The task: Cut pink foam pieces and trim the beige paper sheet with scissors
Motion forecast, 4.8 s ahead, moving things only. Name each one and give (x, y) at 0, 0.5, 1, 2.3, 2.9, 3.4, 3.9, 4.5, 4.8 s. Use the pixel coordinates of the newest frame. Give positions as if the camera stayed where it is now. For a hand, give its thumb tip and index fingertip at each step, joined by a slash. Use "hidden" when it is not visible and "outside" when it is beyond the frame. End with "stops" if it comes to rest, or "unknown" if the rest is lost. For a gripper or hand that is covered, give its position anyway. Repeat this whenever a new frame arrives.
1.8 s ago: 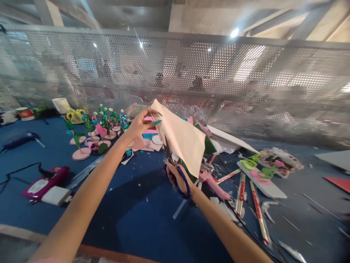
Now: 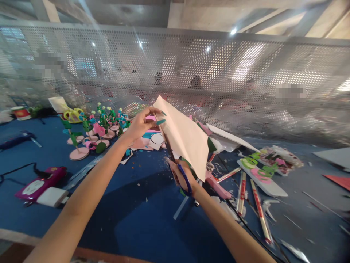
blue-handled scissors: (175, 162) (176, 162) (176, 162) (176, 161) (170, 163) (169, 154) (167, 157) stops
large beige sheet: (184, 137) (179, 138) (177, 139) (176, 139) (168, 139) stops
thin beige strip: hidden hidden hidden hidden (147, 124) (152, 123) (155, 128) (166, 129) (165, 130)
small teal foam piece: (161, 122) (159, 119) (161, 121) (159, 123) (146, 118) (149, 121) (155, 126) (167, 128) (169, 130)
left hand: (162, 122)/(162, 114) (161, 120)/(161, 115) (162, 122)/(162, 117) (160, 124)/(161, 117) (146, 119)/(143, 106) (150, 123)/(151, 112) (155, 128)/(158, 116) (167, 129)/(166, 127) (169, 131)/(163, 131)
right hand: (168, 160)/(172, 170) (167, 161)/(170, 169) (166, 161)/(174, 171) (167, 159)/(174, 170) (164, 160)/(169, 175) (167, 157)/(170, 159) (170, 144)/(167, 140) (164, 140)/(170, 141) (163, 141)/(168, 144)

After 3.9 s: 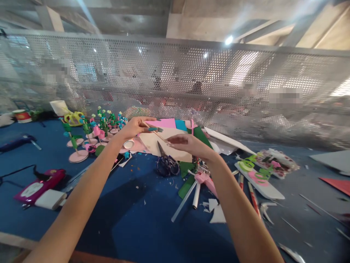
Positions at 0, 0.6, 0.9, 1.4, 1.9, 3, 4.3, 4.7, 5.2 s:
thin beige strip: (154, 131) (164, 132) (163, 133) (164, 130) (157, 156) (151, 170) stops
pink hot glue gun: (206, 180) (206, 180) (206, 180) hidden hidden (188, 165) (177, 171) (179, 170) (177, 172)
small teal foam piece: (153, 129) (165, 130) (167, 133) (169, 135) (159, 149) (156, 171) (157, 175) stops
left hand: (154, 131)/(157, 119) (165, 132)/(164, 130) (166, 134)/(161, 134) (168, 135)/(169, 127) (161, 152)/(161, 141) (155, 171)/(156, 161) (156, 174)/(155, 169) stops
right hand: (168, 146)/(165, 143) (162, 143)/(168, 144) stops

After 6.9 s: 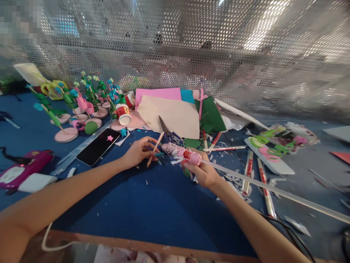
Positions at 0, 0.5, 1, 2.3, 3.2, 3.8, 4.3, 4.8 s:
pink hot glue gun: (183, 153) (187, 149) (205, 142) (225, 167) stops
right hand: (182, 161)/(187, 167) (185, 157)/(190, 164) (211, 150)/(212, 144) (171, 153)/(162, 151) (176, 148)/(167, 141) (169, 155)/(165, 165) (171, 152)/(161, 147) (178, 149)/(169, 152)

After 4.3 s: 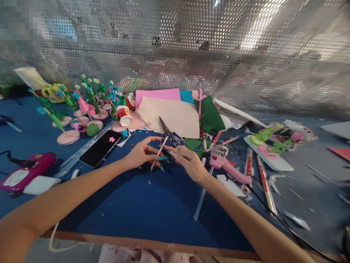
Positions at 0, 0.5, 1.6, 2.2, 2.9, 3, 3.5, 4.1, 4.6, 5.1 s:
left hand: (162, 159)/(162, 140) (162, 158)/(161, 140) (162, 158)/(162, 140) (163, 160)/(162, 141) (163, 158)/(164, 151) (163, 158)/(164, 150) (163, 159)/(165, 152) stops
right hand: (172, 152)/(163, 147) (180, 149)/(170, 152) (172, 157)/(162, 154) (179, 150)/(169, 147) (178, 148)/(170, 140) (175, 153)/(165, 148) (178, 148)/(170, 140) (174, 152)/(166, 154) (176, 149)/(167, 146) (173, 153)/(164, 152)

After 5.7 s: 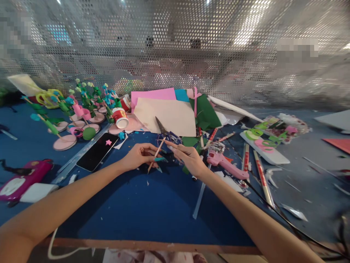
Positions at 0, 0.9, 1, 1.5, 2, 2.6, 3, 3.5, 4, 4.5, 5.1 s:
thin beige strip: (156, 155) (154, 150) (152, 150) (149, 148) (163, 147) (165, 147) (161, 139) stops
pink hot glue gun: (223, 161) (223, 161) (223, 161) (223, 161) (223, 161) (223, 161) (216, 155) (223, 129) (187, 151) (180, 153) (179, 153)
small teal foam piece: (159, 159) (157, 156) (157, 153) (159, 154) (154, 149) (152, 145) (150, 143) (151, 143) hidden hidden hidden
left hand: (159, 159)/(161, 153) (157, 155)/(155, 146) (156, 152)/(154, 145) (158, 153)/(157, 145) (151, 148)/(153, 144) (150, 148)/(152, 146) (148, 145)/(150, 141) (147, 144)/(148, 142) (148, 145)/(148, 144) stops
right hand: (172, 148)/(164, 145) (181, 141)/(177, 138) (177, 145)/(174, 143) (158, 161)/(159, 157) (174, 150)/(172, 150) (182, 149)/(182, 142) (225, 170)/(224, 158) (218, 137)/(225, 145) (186, 159)/(192, 163) (180, 160)/(190, 163) (179, 159)/(188, 163)

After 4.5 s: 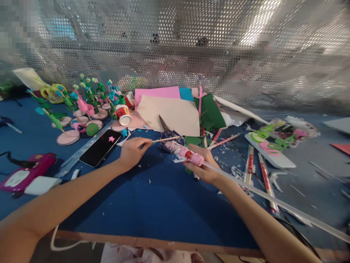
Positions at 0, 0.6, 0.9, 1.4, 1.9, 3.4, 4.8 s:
pink hot glue gun: (185, 153) (184, 152) (183, 152) (183, 152) (183, 151) (189, 146) (201, 142)
right hand: (184, 159)/(194, 163) (183, 158)/(192, 162) (183, 158)/(192, 163) (182, 158)/(192, 162) (183, 158)/(193, 162) (189, 153)/(198, 158) (200, 150)/(204, 146)

